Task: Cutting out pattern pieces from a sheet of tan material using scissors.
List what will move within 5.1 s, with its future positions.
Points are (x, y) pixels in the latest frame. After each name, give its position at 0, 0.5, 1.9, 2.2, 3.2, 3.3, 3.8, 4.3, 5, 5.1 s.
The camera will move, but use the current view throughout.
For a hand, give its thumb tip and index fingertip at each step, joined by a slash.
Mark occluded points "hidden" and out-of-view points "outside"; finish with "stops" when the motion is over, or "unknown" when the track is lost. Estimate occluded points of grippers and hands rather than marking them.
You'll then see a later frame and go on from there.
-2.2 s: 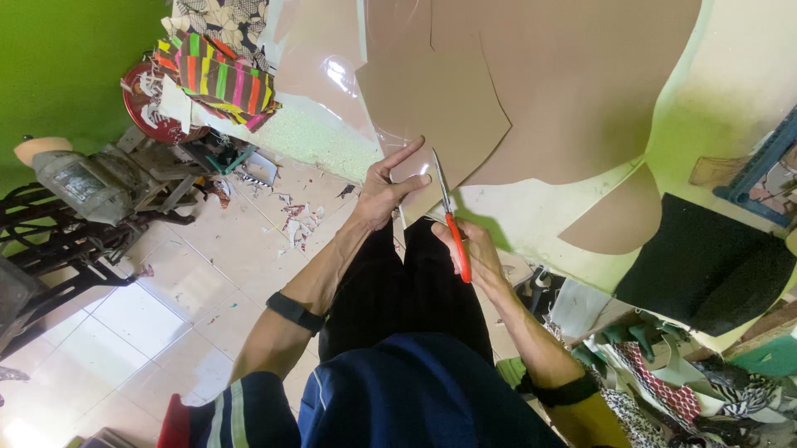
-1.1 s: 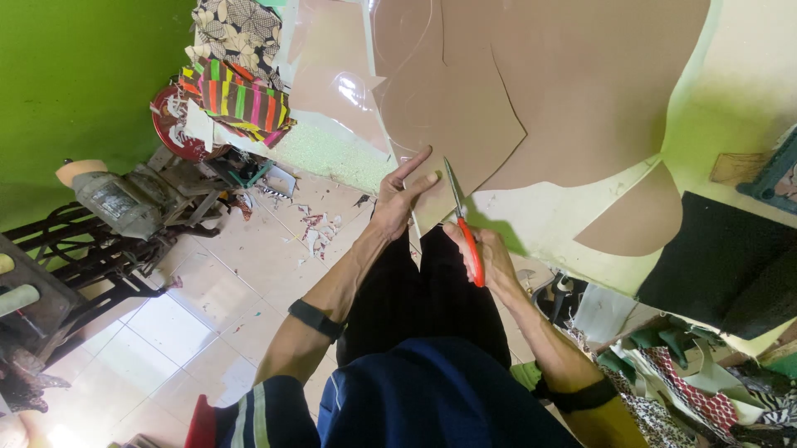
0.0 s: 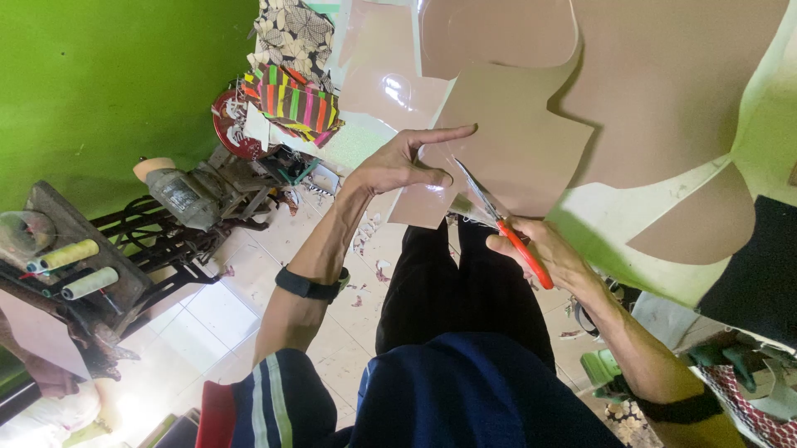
scissors with orange and yellow handles: (501, 223) (494, 217) (488, 222) (492, 220) (479, 200) (479, 197) (497, 155) (618, 66) (483, 206) (483, 207)
large tan sheet: (616, 90) (618, 92) (608, 96) (606, 94) (600, 99) (576, 97) stops
small four-sided tan piece: (423, 199) (422, 202) (426, 208) (431, 211) (416, 200) (404, 197) (412, 115) (494, 120) (378, 95) (381, 100)
left hand: (443, 184)/(472, 131) (447, 186)/(473, 125) (448, 190)/(472, 127) (450, 193)/(474, 130) (430, 184)/(433, 104) (414, 178)/(418, 116) (372, 150)/(338, 100) (488, 189)/(507, 124) (444, 154)/(399, 83) (444, 159)/(399, 87)
right hand: (490, 240)/(501, 243) (495, 233)/(501, 252) (477, 245)/(508, 257) (482, 246)/(507, 255) (466, 230)/(493, 234) (466, 226)/(498, 234) (461, 197)/(470, 181) (542, 112)/(554, 91) (464, 237)/(476, 225) (464, 237)/(476, 227)

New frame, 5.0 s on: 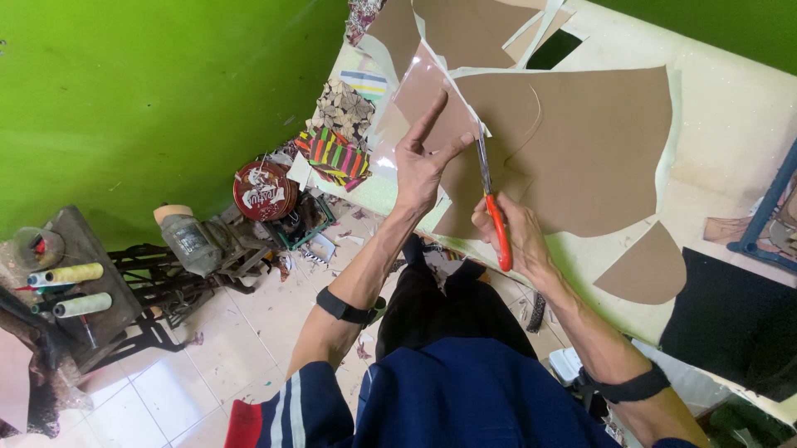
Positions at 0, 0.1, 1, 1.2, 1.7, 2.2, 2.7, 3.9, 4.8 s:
scissors with orange and yellow handles: (488, 195) (489, 192) (471, 193) (470, 195) (472, 188) (469, 190) (467, 189) (464, 185) (478, 176)
small four-sided tan piece: (432, 100) (434, 103) (412, 107) (415, 110) (423, 127) (417, 130) (421, 139) (425, 163) (452, 194)
left hand: (469, 142)/(445, 96) (469, 146)/(445, 99) (448, 155)/(426, 105) (437, 147)/(424, 114) (448, 166)/(431, 122) (439, 161)/(424, 118) (442, 162)/(429, 125) (435, 179)/(429, 140) (461, 208)/(435, 149)
right hand: (473, 213)/(480, 214) (474, 209)/(481, 212) (454, 212)/(476, 224) (456, 217)/(469, 224) (455, 206)/(470, 208) (455, 210)/(470, 215) (452, 206)/(465, 210) (450, 203)/(465, 208) (460, 208)/(474, 203)

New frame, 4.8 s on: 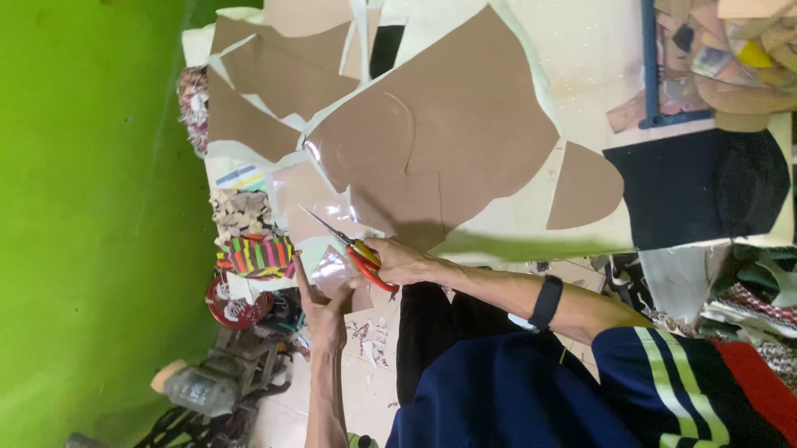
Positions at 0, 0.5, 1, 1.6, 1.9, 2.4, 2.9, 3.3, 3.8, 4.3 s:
scissors with orange and yellow handles: (350, 245) (520, 104) (564, 126) (569, 136) (561, 134) (447, 149) (385, 107) (367, 257) (330, 273) (324, 276)
small four-sided tan piece: (341, 274) (486, 134) (544, 85) stops
rounded fan-shaped tan piece: (583, 187) (583, 187) (583, 187) (583, 187) (558, 191) (446, 220) (304, 209) (174, 249) (169, 265) (169, 268)
left hand: (352, 288)/(297, 253) (393, 252)/(378, 230) (375, 244)/(358, 230) (398, 243)/(389, 223) (424, 243)/(411, 216) (394, 221)/(387, 205) (329, 262)/(313, 228) (260, 265)/(211, 241) (263, 275)/(202, 253) (264, 276)/(206, 255)
right hand: (352, 287)/(366, 265) (511, 137)/(517, 118) (563, 149)/(576, 132) (563, 164)/(591, 136) (564, 175)/(569, 144) (463, 209)/(479, 171) (380, 157)/(393, 133) (383, 281)/(367, 272) (325, 300)/(346, 285) (327, 304)/(333, 287)

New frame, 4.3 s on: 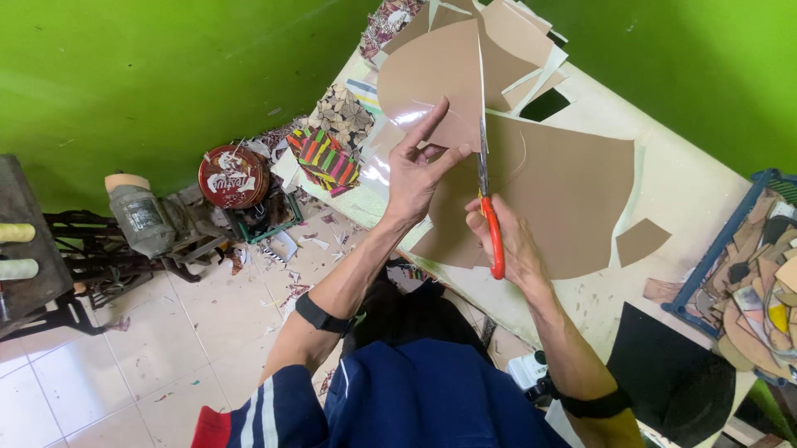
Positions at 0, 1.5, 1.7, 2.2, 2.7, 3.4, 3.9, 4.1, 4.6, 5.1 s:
scissors with orange and yellow handles: (484, 197) (490, 205) (491, 208) (495, 217) (496, 214) (502, 220) (494, 218) (497, 220) (497, 219) (493, 228)
rounded fan-shaped tan piece: (435, 85) (466, 91) (469, 93) (477, 103) (496, 113) (504, 119) (517, 142) (518, 143) (515, 141) (518, 173)
left hand: (465, 154)/(445, 104) (473, 169)/(459, 109) (471, 172)/(459, 110) (471, 170)/(459, 111) (476, 182)/(471, 114) (469, 187)/(472, 115) (474, 189)/(480, 118) (472, 187)/(479, 118) (472, 188)/(479, 120) (469, 188)/(487, 135)
right hand: (470, 214)/(472, 211) (475, 221)/(484, 229) (477, 225)/(483, 233) (481, 238)/(488, 242) (483, 235)/(489, 237) (491, 241)/(499, 249) (485, 232)/(486, 244) (487, 238)/(490, 245) (494, 242)/(491, 243) (480, 256)/(489, 259)

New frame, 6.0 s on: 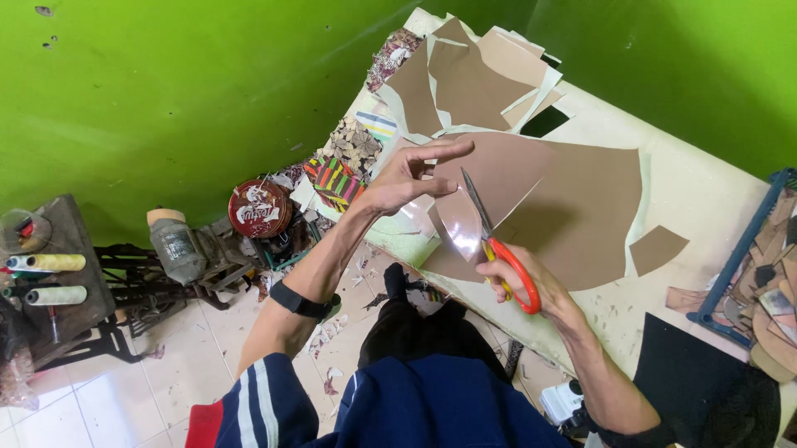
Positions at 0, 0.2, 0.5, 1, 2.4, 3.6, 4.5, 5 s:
scissors with orange and yellow handles: (488, 236) (488, 233) (488, 232) (494, 233) (485, 228) (488, 236) (488, 229) (492, 221)
rounded fan-shaped tan piece: (494, 182) (495, 185) (494, 184) (495, 167) (494, 162) (494, 167) (498, 158) (504, 148)
right hand: (483, 266)/(496, 274) (484, 262)/(488, 270) (482, 261)/(483, 268) (478, 255)/(487, 261) (481, 257)/(487, 263) (479, 256)/(482, 262) (484, 253)/(487, 260) (486, 248)/(491, 254)

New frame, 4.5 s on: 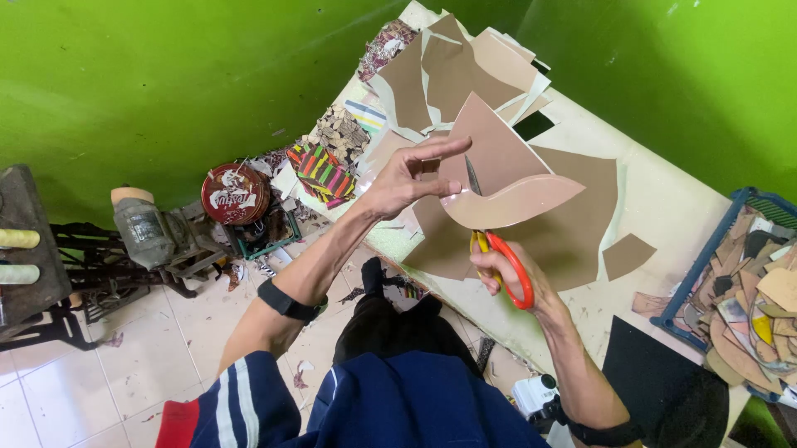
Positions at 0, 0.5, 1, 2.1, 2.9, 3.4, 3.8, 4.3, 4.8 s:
scissors with orange and yellow handles: (482, 233) (487, 226) (486, 219) (489, 221) (496, 227) stops
rounded fan-shaped tan piece: (498, 164) (505, 155) (505, 151) (504, 154) (509, 160) (517, 168) stops
left hand: (455, 192)/(468, 144) (464, 185)/(464, 136) (466, 183)/(466, 137) (470, 172)/(462, 134) (482, 181)/(472, 138) stops
right hand: (477, 257)/(480, 263) (480, 252)/(484, 257) (479, 242)/(483, 252) (475, 247)/(485, 258) (479, 242)/(496, 258) (477, 237)/(488, 257) (478, 236)/(489, 251) (474, 237)/(488, 256) (476, 238)/(485, 240)

